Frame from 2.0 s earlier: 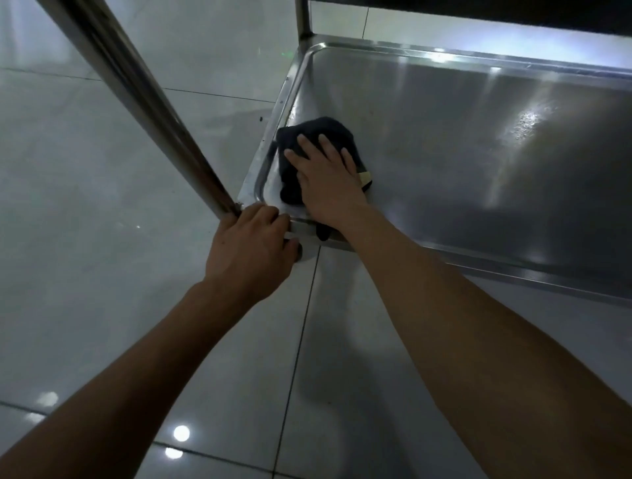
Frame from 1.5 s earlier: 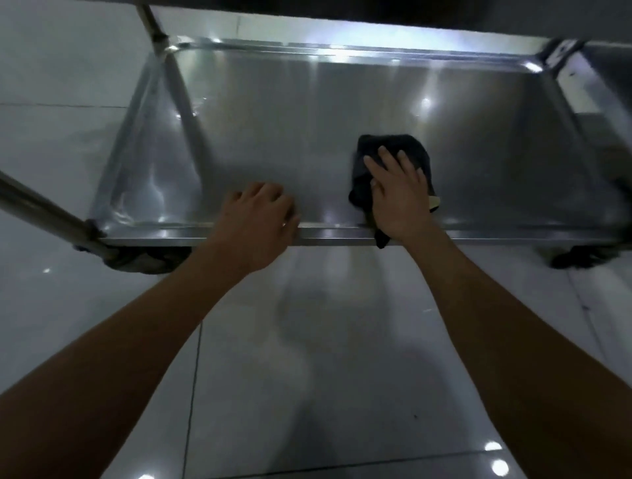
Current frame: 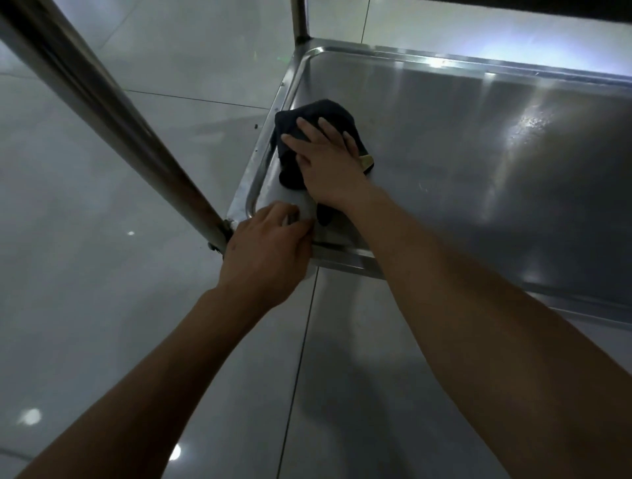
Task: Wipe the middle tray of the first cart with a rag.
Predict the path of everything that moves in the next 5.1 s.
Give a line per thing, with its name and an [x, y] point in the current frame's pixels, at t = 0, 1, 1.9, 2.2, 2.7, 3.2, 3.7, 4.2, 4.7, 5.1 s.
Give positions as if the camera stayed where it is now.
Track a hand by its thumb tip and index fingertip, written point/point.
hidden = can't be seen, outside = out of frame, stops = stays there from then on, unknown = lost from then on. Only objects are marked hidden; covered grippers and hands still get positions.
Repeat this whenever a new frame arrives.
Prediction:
dark gray and yellow rag: [318, 144] outside [344, 139] [408, 160] [578, 233] outside outside outside outside outside
left hand: [306, 233]/[309, 221] [450, 221]/[432, 198] [336, 210]/[318, 199] [338, 214]/[322, 203] [521, 266]/[498, 248] [609, 298]/[584, 289] [622, 300]/[588, 290] outside/[624, 291] outside/[625, 287] [557, 288]/[544, 281]
right hand: [300, 155]/[283, 135] [605, 212]/[597, 185] [326, 153]/[309, 133] [388, 173]/[374, 148] [551, 248]/[536, 215] outside/[616, 245] outside/[622, 246] outside outside outside

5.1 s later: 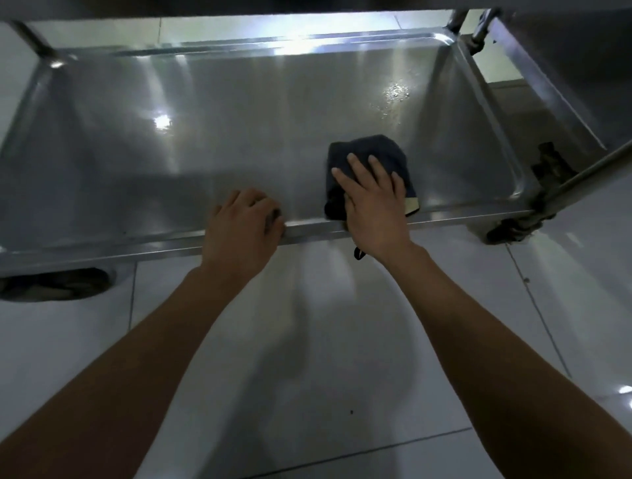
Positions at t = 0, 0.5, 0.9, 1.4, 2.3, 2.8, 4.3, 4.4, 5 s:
dark gray and yellow rag: [369, 178] [330, 175] [444, 145] [440, 145] [355, 129] [469, 120] [493, 188] [484, 196] [453, 213]
left hand: [277, 219]/[274, 216] [279, 204]/[279, 201] [323, 193]/[323, 185] [309, 201]/[309, 175] [318, 185]/[308, 171] [343, 175]/[334, 159] [382, 215]/[373, 194] [381, 219]/[371, 199] [337, 249]/[323, 242]
right hand: [349, 198]/[338, 170] [317, 191]/[301, 167] [428, 148]/[419, 130] [419, 147]/[414, 125] [337, 137]/[327, 121] [450, 120]/[443, 103] [468, 201]/[465, 179] [460, 208]/[457, 186] [434, 235]/[434, 208]

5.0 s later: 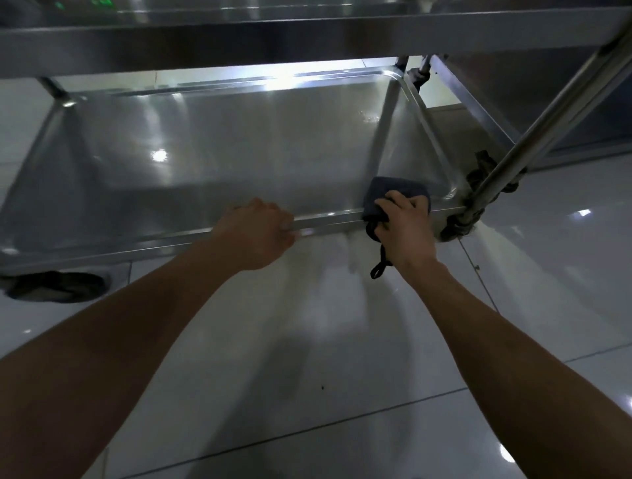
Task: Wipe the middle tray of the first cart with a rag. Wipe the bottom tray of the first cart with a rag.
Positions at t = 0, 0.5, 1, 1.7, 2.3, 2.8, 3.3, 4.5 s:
dark gray and yellow rag: [395, 205] [320, 239] hidden hidden hidden hidden hidden outside
left hand: [295, 233]/[286, 231] [230, 268]/[229, 244] unknown
right hand: [381, 224]/[380, 203] [317, 258]/[311, 233] unknown

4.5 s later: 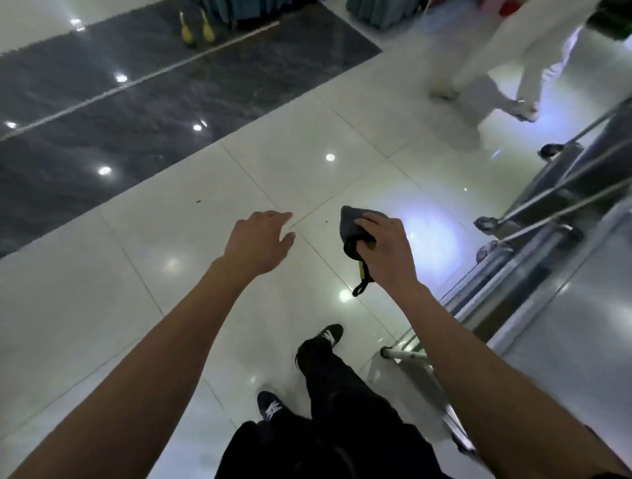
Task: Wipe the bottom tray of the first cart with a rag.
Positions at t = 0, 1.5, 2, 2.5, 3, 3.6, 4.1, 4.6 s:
dark gray and yellow rag: [361, 230] [520, 195] [516, 189] [499, 168] [466, 210] [465, 240] [480, 271] [485, 274]
left hand: [293, 231]/[289, 210] [508, 146]/[511, 151] [520, 142]/[522, 152] [513, 137]/[514, 148] [483, 184]/[485, 193] [478, 218]/[485, 227] [486, 251]/[491, 258] [492, 253]/[498, 258]
right hand: [364, 245]/[357, 224] [509, 196]/[513, 195] [505, 186]/[516, 190] [488, 163]/[499, 168] [461, 207]/[471, 213] [460, 237]/[468, 242] [475, 271]/[483, 273] [488, 275]/[489, 280]

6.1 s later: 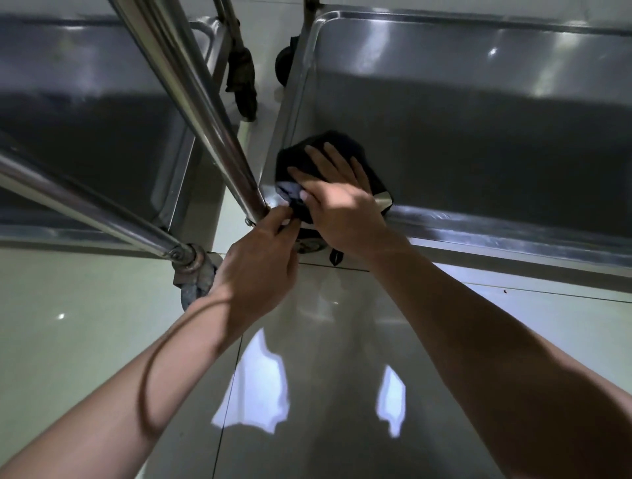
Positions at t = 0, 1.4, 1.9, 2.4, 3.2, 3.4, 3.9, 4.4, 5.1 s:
dark gray and yellow rag: [324, 178] [562, 212] [395, 172] [338, 155] [606, 183] [589, 180] [391, 138] [317, 124] [539, 153]
left hand: [287, 249]/[298, 223] [408, 220]/[404, 217] [330, 202]/[322, 209] [322, 212]/[311, 212] [465, 199]/[457, 186] [407, 178]/[401, 170] [336, 190]/[326, 188] [319, 190]/[311, 182] [459, 197]/[445, 183]
right hand: [307, 191]/[295, 170] [534, 216]/[532, 186] [361, 189]/[369, 150] [318, 161]/[306, 138] [583, 177]/[583, 148] [567, 171]/[563, 144] [367, 143]/[358, 117] [298, 127]/[280, 107] [520, 151]/[515, 125]

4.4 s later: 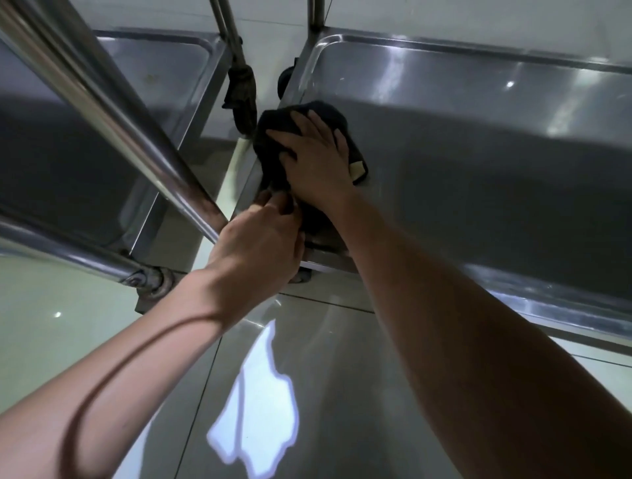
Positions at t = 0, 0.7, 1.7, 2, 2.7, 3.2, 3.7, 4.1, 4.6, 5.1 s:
dark gray and yellow rag: [306, 148] [550, 197] [556, 273] [552, 276] [556, 279] outside outside outside outside outside
left hand: [299, 222]/[295, 211] [456, 241]/[441, 223] [483, 289]/[465, 274] [483, 295]/[468, 285] [514, 317]/[477, 290] [617, 328]/[582, 308] outside outside [568, 287]/[560, 282] [627, 283]/[611, 266]
right hand: [285, 151]/[268, 128] [529, 194]/[524, 164] [526, 279]/[518, 247] [525, 290]/[520, 246] [533, 295]/[520, 259] outside outside outside [605, 285]/[599, 240] outside

